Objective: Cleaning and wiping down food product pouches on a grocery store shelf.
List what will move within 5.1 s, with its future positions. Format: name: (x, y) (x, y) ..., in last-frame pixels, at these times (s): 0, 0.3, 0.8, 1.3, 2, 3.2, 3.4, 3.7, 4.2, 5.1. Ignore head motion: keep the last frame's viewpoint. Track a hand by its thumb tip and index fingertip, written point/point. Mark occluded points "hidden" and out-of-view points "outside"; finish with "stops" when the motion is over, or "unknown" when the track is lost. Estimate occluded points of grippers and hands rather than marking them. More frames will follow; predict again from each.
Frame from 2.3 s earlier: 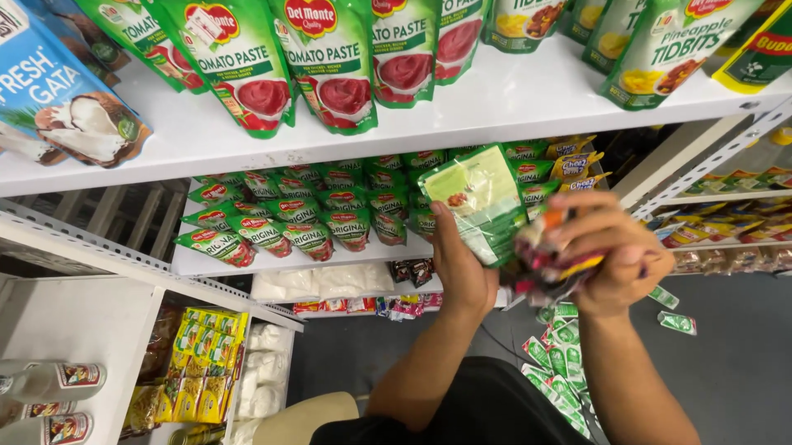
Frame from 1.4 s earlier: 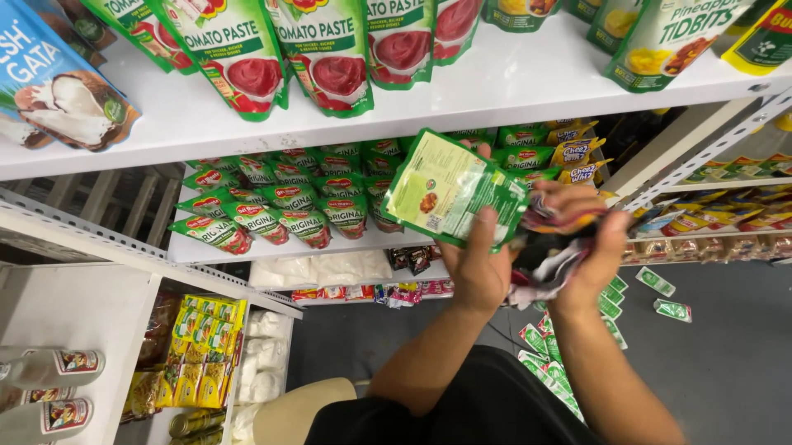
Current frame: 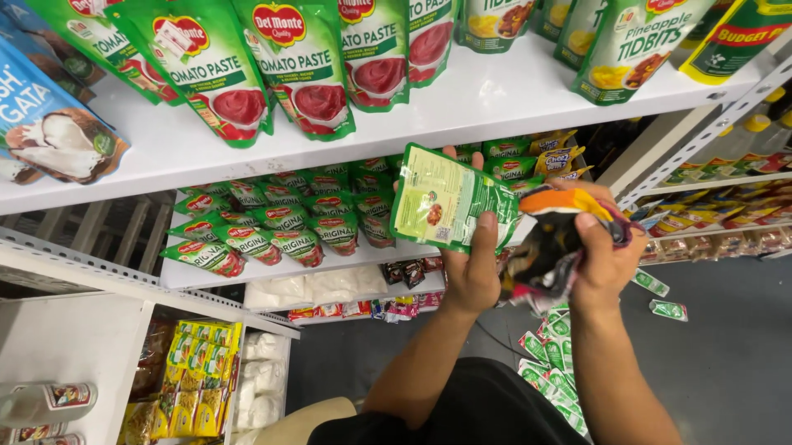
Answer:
green pineapple tidbits pouch: (450, 201) (460, 204) (467, 204) (462, 200) (455, 194) (490, 189) (520, 165) (489, 167) (531, 40) (510, 43)
multicolored patterned cloth: (557, 241) (598, 190) (529, 240) (471, 198) (490, 249) (542, 242) (560, 273) (575, 219) (550, 187) (562, 214)
left hand: (490, 219)/(439, 162) (493, 223)/(450, 167) (472, 232)/(482, 196) (499, 248)/(480, 192) (422, 209)/(465, 169) (453, 240)/(444, 148) (477, 194)/(458, 134) (473, 177)/(491, 191) (520, 59)/(496, 10) (504, 70)/(499, 57)
right hand: (582, 220)/(566, 211) (623, 199)/(633, 162) (600, 250)/(522, 244) (478, 277)/(457, 180) (504, 271)/(478, 265) (502, 245)/(519, 198) (544, 217)/(551, 230) (568, 193)/(565, 167) (521, 155)/(522, 96) (504, 137)/(517, 81)

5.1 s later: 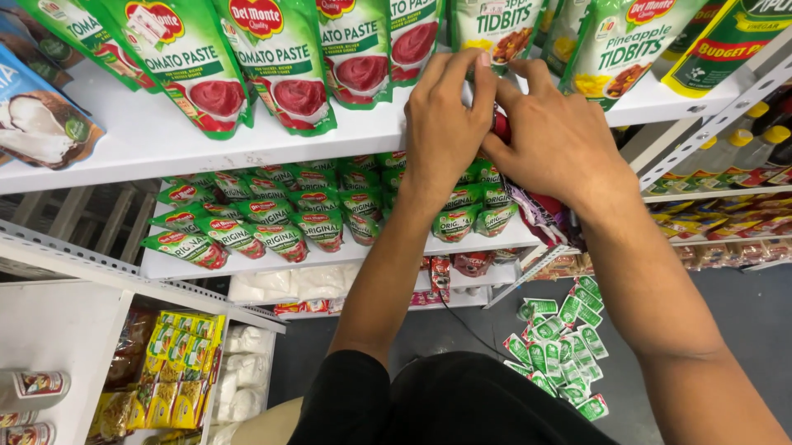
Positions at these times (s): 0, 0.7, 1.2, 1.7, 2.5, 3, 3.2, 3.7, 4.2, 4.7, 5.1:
green pineapple tidbits pouch: hidden outside outside outside outside outside outside outside (302, 367) (516, 271) (650, 206)
multicolored patterned cloth: (542, 213) (603, 411) (416, 368) (326, 409) outside outside outside outside (332, 354) (547, 264) (653, 229)
left hand: (486, 67)/(482, 55) (379, 356)/(393, 369) (384, 436)/outside outside outside outside outside outside (299, 366)/(308, 341) (509, 277)/(519, 231) (619, 218)/(618, 161)
right hand: (486, 134)/(500, 80) (627, 415)/(586, 404) (391, 361)/(392, 347) (285, 410)/(302, 397) outside/(282, 443) outside outside outside (342, 367)/(324, 337) (549, 293)/(562, 243) (649, 254)/(641, 225)

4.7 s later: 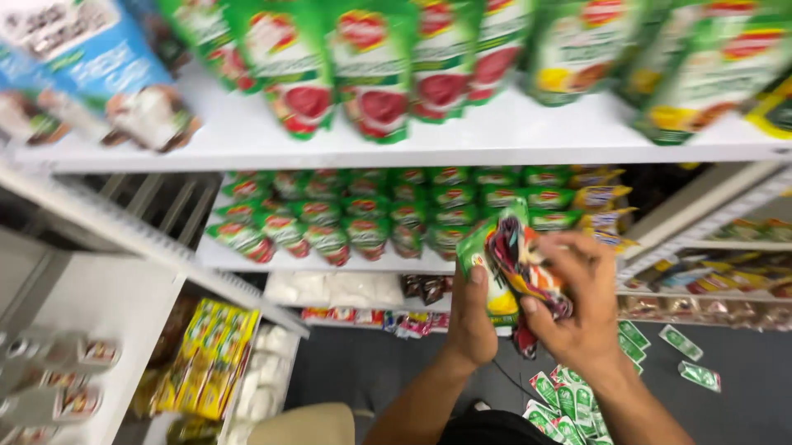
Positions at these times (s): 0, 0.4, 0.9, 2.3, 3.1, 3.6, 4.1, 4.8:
green pineapple tidbits pouch: (485, 266) (632, 198) (578, 183) (545, 251) (529, 200) (538, 195) (532, 205) (529, 208)
multicolored patterned cloth: (526, 266) (638, 228) (579, 227) (574, 214) (536, 260) (547, 256) (544, 260) (563, 245)
left hand: (478, 273)/(496, 227) (595, 210)/(602, 153) (526, 204)/(555, 157) (534, 250)/(528, 216) (481, 193)/(524, 176) (496, 197)/(546, 161) (492, 208)/(518, 172) (494, 197)/(525, 187)
right hand: (526, 298)/(543, 243) (634, 258)/(623, 221) (581, 267)/(566, 229) (562, 221)/(566, 195) (530, 281)/(521, 255) (539, 275)/(531, 254) (538, 275)/(529, 242) (577, 256)/(560, 242)

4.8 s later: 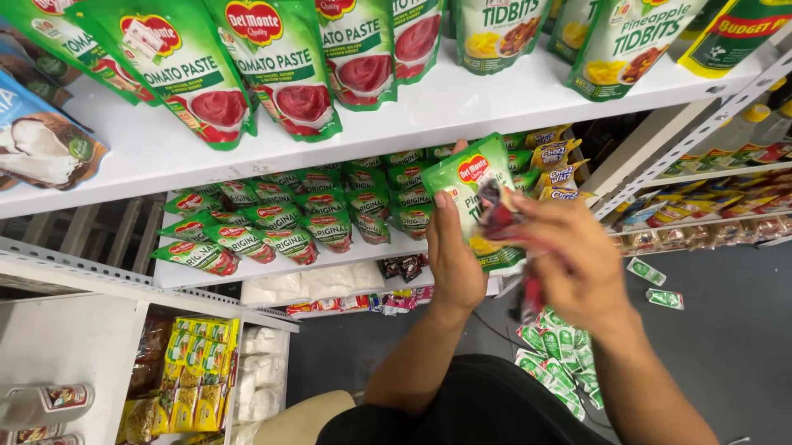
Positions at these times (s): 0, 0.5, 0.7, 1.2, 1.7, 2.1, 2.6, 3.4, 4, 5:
green pineapple tidbits pouch: (476, 201) (503, 198) (486, 191) (463, 193) (483, 204) (465, 202) (478, 209) (456, 192) (466, 202) (474, 224)
multicolored patterned cloth: (517, 235) (547, 247) (509, 245) (478, 244) (477, 219) (488, 259) (539, 195) (563, 232) (506, 264) (521, 195)
left hand: (439, 194)/(473, 174) (497, 199)/(415, 164) (508, 253)/(474, 148) (401, 214)/(461, 153) (440, 201)/(496, 187) (416, 193)/(466, 150) (488, 200)/(496, 190) (450, 180)/(464, 141) (412, 204)/(467, 153) (433, 221)/(473, 159)
right hand: (533, 244)/(514, 232) (515, 223)/(542, 200) (496, 261)/(500, 236) (489, 272)/(456, 243) (489, 249)/(454, 205) (498, 288)/(464, 254) (551, 220)/(513, 165) (594, 232)/(565, 199) (520, 293)/(482, 274) (517, 236)/(501, 180)

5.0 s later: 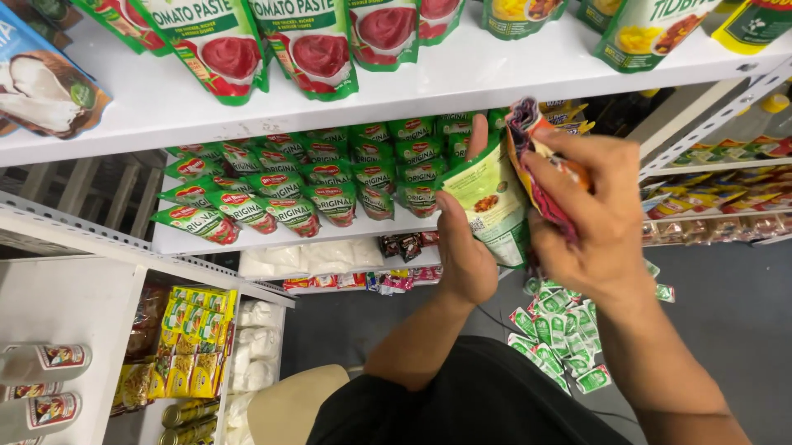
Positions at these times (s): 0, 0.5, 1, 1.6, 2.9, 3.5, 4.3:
green pineapple tidbits pouch: (490, 201) (473, 183) (475, 161) (472, 168) (470, 169) (463, 173) (431, 171)
multicolored patterned cloth: (542, 173) (525, 215) (572, 256) (535, 265) (554, 234) (572, 248) (531, 262)
left hand: (449, 195)/(493, 134) (416, 186)/(451, 123) (399, 175)/(436, 106) (484, 173)/(439, 117) (471, 171)/(450, 113) (458, 169)/(467, 119) (430, 168)/(427, 120)
right hand: (534, 216)/(523, 155) (522, 256)/(508, 198) (590, 274)/(588, 224) (521, 278)/(515, 255) (551, 260)/(523, 217) (596, 239)/(581, 207) (552, 256)/(531, 244)

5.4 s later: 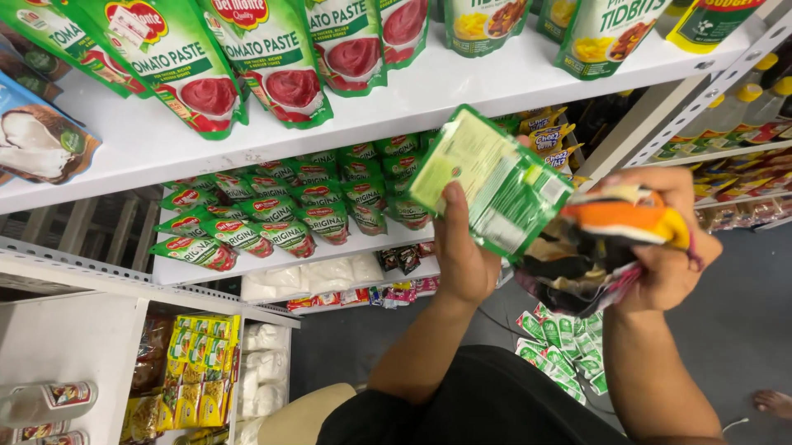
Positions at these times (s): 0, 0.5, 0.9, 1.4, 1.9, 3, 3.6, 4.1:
green pineapple tidbits pouch: (490, 180) (482, 168) (476, 158) (491, 207) (524, 174) (490, 194) (468, 171) (477, 164)
multicolored patterned cloth: (594, 245) (493, 160) (488, 208) (548, 214) (572, 210) (545, 196) (496, 246) (487, 206)
left hand: (453, 191)/(477, 150) (483, 192)/(514, 168) (443, 177)/(467, 125) (463, 185)/(482, 127) (519, 221)/(502, 146) (454, 192)/(502, 155) (417, 172)/(507, 126) (453, 182)/(497, 147)
right hand: (643, 251)/(615, 202) (507, 199)/(476, 142) (511, 247)/(474, 195) (574, 181)/(565, 159) (548, 196)/(565, 200) (555, 202)/(558, 150) (478, 267)/(478, 248) (487, 252)/(469, 191)

